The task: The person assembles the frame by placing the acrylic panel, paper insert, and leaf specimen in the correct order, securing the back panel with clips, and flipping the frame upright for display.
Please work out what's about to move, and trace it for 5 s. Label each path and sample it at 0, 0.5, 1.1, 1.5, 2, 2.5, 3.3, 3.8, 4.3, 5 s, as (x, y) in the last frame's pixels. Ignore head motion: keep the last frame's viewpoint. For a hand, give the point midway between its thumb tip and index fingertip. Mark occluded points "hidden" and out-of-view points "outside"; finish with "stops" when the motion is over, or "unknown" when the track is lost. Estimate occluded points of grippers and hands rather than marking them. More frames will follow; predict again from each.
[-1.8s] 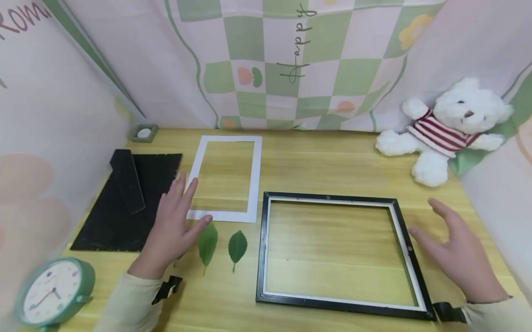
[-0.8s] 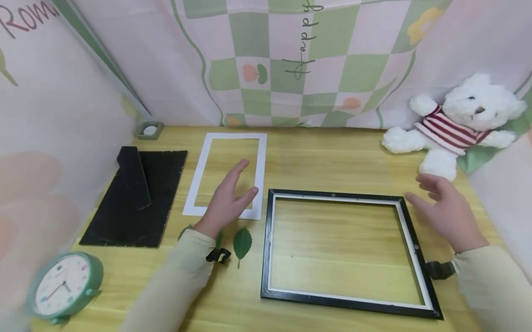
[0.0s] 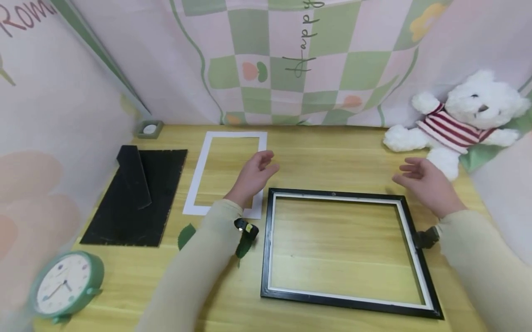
right hand: (409, 166) (405, 164) (399, 163) (397, 163) (398, 165) (395, 163) (390, 167) (391, 167) (391, 165) (398, 159)

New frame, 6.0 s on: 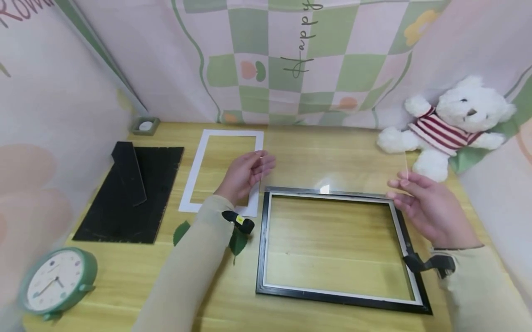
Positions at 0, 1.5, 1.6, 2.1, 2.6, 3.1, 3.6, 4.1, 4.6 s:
clear acrylic panel: (334, 163) (332, 206) (333, 211) (338, 224) (344, 234) (343, 241) (339, 243) stops
left hand: (275, 152) (271, 189) (272, 192) (275, 205) stops
right hand: (409, 179) (409, 206) (409, 208) (412, 220) (418, 230) (414, 236) (410, 238) stops

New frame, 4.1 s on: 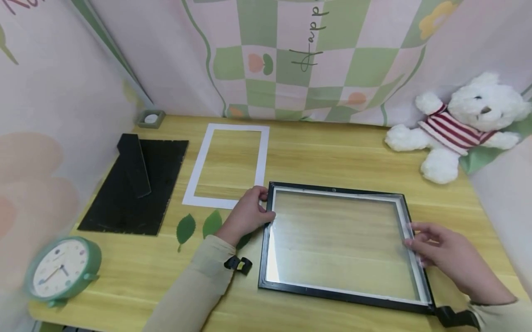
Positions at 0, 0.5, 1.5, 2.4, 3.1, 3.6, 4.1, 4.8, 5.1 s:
black picture frame: (343, 243) (343, 243) (343, 243) (342, 242) (333, 218) (335, 202) (335, 192) stops
clear acrylic panel: (343, 243) (342, 243) (342, 243) (341, 242) (333, 217) (334, 201) (335, 191) stops
left hand: (283, 203) (283, 203) (278, 220) (276, 237) (273, 214) (278, 203) (279, 194) (273, 190) (254, 178)
right hand: (416, 233) (416, 235) (428, 251) (429, 256) (417, 233) (414, 214) (411, 202) stops

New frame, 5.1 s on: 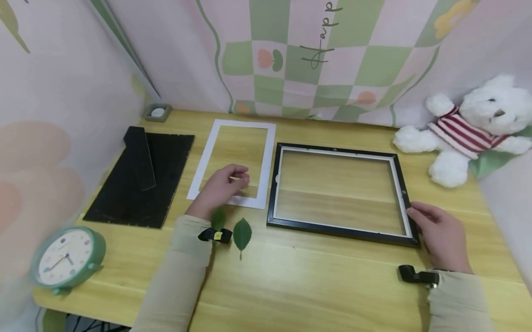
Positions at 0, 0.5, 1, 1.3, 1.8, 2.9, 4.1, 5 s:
white paper mat insert: (235, 160) (235, 160) (235, 160) (235, 160) (235, 160) (233, 161) (227, 158) (223, 140)
left hand: (260, 175) (225, 165) (214, 165) (213, 166) (210, 167) (203, 165) (197, 163) (192, 155)
right hand: (419, 205) (424, 199) (332, 194) (288, 187) (252, 184) (251, 186) unknown

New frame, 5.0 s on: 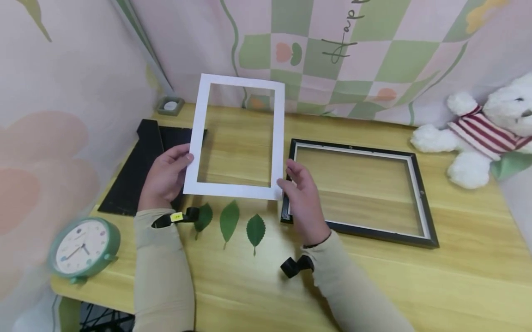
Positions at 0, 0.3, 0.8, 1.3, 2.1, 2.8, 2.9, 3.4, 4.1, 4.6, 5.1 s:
white paper mat insert: (239, 136) (253, 139) (284, 162) (298, 181) (326, 142) (322, 130) (321, 129) (318, 156) (321, 170) (348, 182) (365, 186)
left hand: (207, 149) (214, 149) (236, 159) (252, 169) (250, 159) (263, 150) (262, 150) (256, 155) (260, 164) (292, 172) (312, 176)
right hand: (294, 170) (320, 160) (379, 154) (397, 158) (423, 157) (414, 156) (414, 157) (411, 160) (408, 171) (433, 187) (445, 189)

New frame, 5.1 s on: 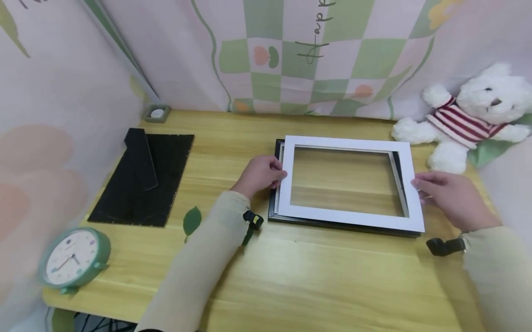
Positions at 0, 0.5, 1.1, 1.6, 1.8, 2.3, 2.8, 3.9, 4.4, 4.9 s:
black picture frame: (342, 186) (342, 186) (340, 186) (335, 185) (327, 184) (310, 180) (304, 177) stops
clear acrylic panel: (342, 185) (342, 185) (338, 184) (335, 184) (328, 183) (310, 179) (304, 176) stops
white paper mat insert: (347, 182) (344, 184) (340, 185) (334, 184) (327, 183) (308, 178) (303, 175) stops
left hand: (295, 174) (291, 172) (288, 177) (284, 177) (277, 177) (260, 175) (256, 173) (257, 175) (257, 175) (246, 171)
right hand: (423, 179) (415, 180) (413, 185) (409, 191) (401, 189) (380, 186) (373, 182) stops

